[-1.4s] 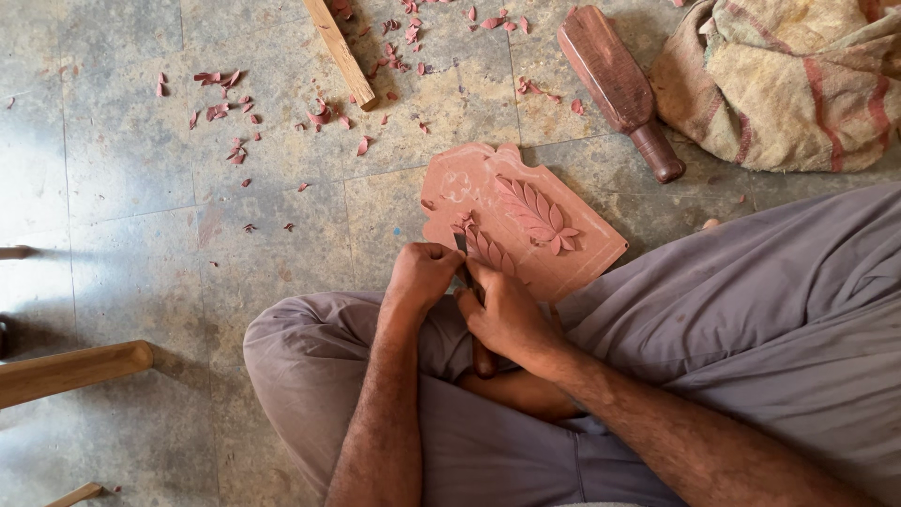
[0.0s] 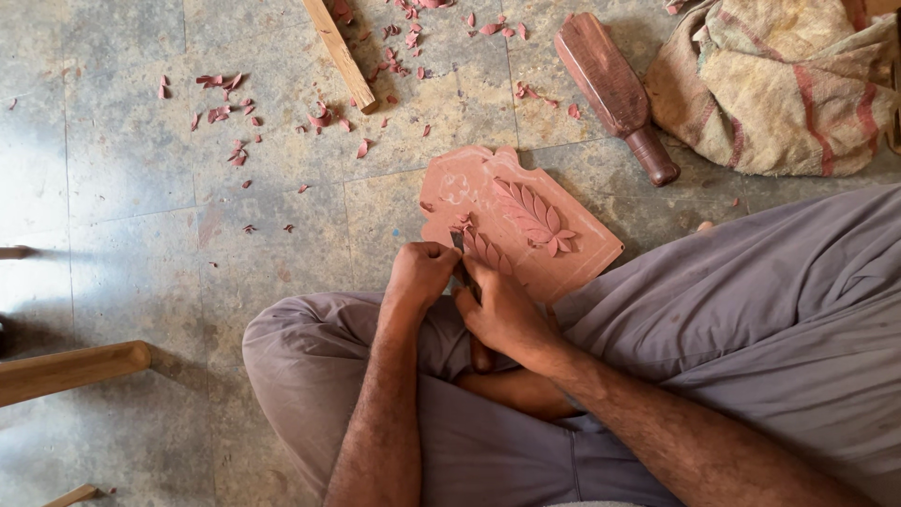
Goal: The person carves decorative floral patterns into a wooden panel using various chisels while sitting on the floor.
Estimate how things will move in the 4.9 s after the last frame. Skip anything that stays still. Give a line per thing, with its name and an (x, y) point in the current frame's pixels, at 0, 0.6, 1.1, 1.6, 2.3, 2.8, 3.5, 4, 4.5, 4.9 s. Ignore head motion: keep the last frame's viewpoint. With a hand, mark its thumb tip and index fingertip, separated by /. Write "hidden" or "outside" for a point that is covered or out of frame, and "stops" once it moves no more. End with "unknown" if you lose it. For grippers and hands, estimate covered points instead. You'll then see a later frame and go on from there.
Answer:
chisel with dark wooden handle: (470, 294) (474, 294) (470, 288) (472, 292) (522, 250) (521, 255) (568, 209) (579, 232) (563, 225) (455, 174)
reddish carved wooden panel: (517, 234) (517, 234) (517, 234) (517, 234) (517, 234) (517, 234) (501, 245) (510, 234) (508, 226) (508, 226)
left hand: (455, 251)/(455, 261) (455, 250)/(453, 260) (452, 248)/(452, 261) (455, 250)/(453, 264) (454, 256)/(448, 238) (467, 259)/(464, 240) (459, 278)/(442, 282) (455, 266)/(449, 268) (440, 260)/(435, 245) (427, 200)/(427, 191)
right hand: (459, 288)/(454, 261) (461, 289)/(468, 257) (458, 283)/(456, 260) (464, 290)/(464, 264) (506, 242)/(514, 199) (504, 245)/(513, 208) (555, 208)/(561, 206) (567, 231)/(579, 221) (551, 215)/(555, 216) (463, 168)/(459, 156)

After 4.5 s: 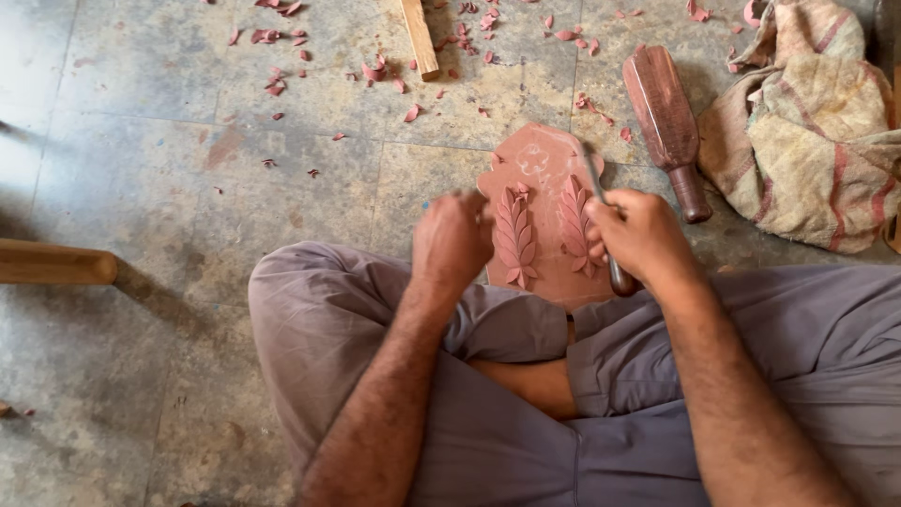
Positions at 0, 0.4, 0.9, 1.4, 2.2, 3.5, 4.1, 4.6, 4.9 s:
chisel with dark wooden handle: (605, 220) (527, 147) (453, 125) (439, 138) (440, 159) (441, 173) (567, 120) (687, 119) (620, 164)
left hand: (488, 225)/(483, 212) (491, 165)/(490, 158) (493, 169)/(470, 141) (486, 163)/(461, 149) (485, 181)/(463, 168) (485, 181)/(459, 175) (507, 188)/(508, 160) (505, 211)/(517, 197) (513, 212)/(521, 193)
right hand: (599, 208)/(598, 211) (543, 140)/(536, 130) (456, 105)/(449, 86) (432, 132)/(428, 133) (437, 163)/(430, 162) (444, 175)/(433, 172) (569, 108)/(569, 106) (708, 150)/(700, 113) (635, 200)/(620, 163)

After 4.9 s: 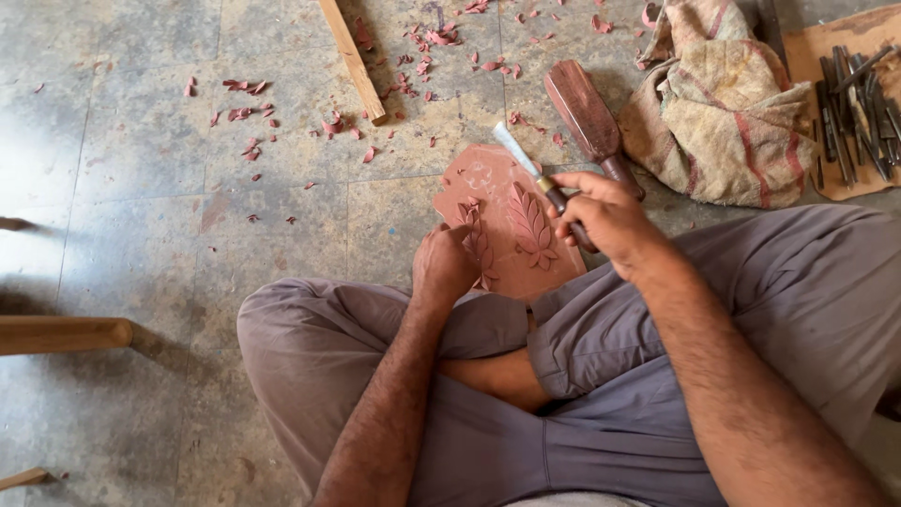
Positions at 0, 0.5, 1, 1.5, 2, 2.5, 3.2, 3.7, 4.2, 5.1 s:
chisel with dark wooden handle: (546, 186) (526, 211) (579, 188) (554, 201) (539, 173) (528, 179) (529, 170) (542, 169) (552, 172) (553, 164)
left hand: (467, 242)/(471, 224) (453, 239)/(440, 229) (468, 254)/(451, 228) (475, 253)/(461, 226) (455, 249)/(442, 240) (455, 230)/(442, 239) (463, 215)/(448, 215) (463, 198)/(454, 205) (430, 238)/(416, 227) (462, 236)/(461, 233)
right hand: (563, 215)/(548, 185) (525, 226)/(526, 215) (573, 204)/(576, 192) (547, 216)/(568, 209) (522, 200)/(541, 201) (515, 204)/(541, 204) (518, 198)/(535, 195) (521, 193)/(533, 194) (533, 194)/(552, 202) (536, 184)/(555, 197)

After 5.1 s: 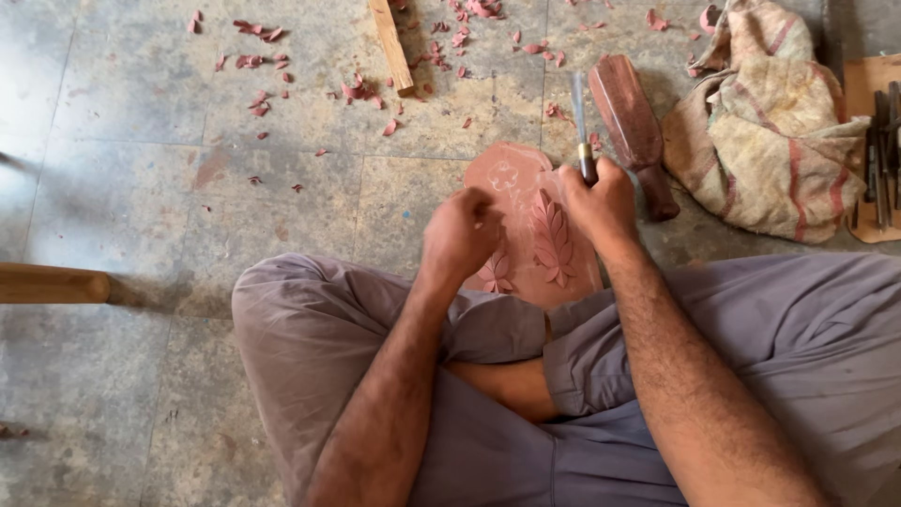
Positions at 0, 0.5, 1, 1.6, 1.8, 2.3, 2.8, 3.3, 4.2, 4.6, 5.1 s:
chisel with dark wooden handle: (586, 152) (575, 134) (583, 143) (574, 216) (548, 269) (521, 269) stops
left hand: (483, 213)/(482, 211) (510, 238)/(514, 210) (540, 226)/(536, 198) (553, 292)/(546, 274) (514, 303)/(513, 297) (502, 254)/(506, 269) (501, 257)/(507, 269) (502, 255)/(506, 270) (503, 256)/(507, 270) (500, 255)/(506, 268) (495, 250)/(504, 265)
right hand: (565, 171)/(582, 187) (555, 154)/(562, 166) (562, 156)/(564, 163) (558, 231)/(574, 249) (540, 286)/(551, 283) (521, 289)/(524, 259) (522, 285)/(521, 258) stops

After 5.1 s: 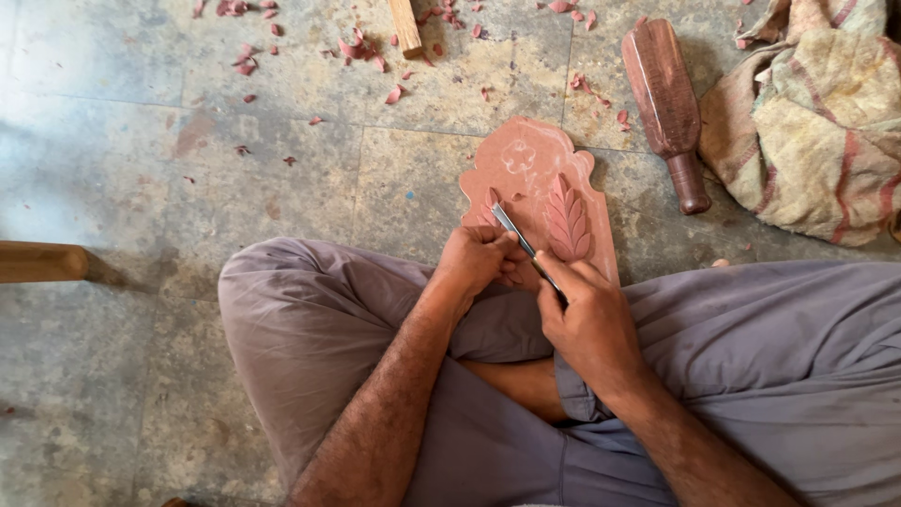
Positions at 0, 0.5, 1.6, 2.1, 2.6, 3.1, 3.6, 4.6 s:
chisel with dark wooden handle: (543, 269) (543, 270) (541, 268) (541, 264) (542, 252) (538, 269) (532, 252) (534, 269)
right hand: (544, 284)/(540, 252) (544, 285)/(543, 256) (544, 282)/(541, 252) (542, 278)/(539, 247) (540, 263)/(543, 233) (543, 287)/(542, 254) (532, 266)/(533, 236) (536, 284)/(537, 250)

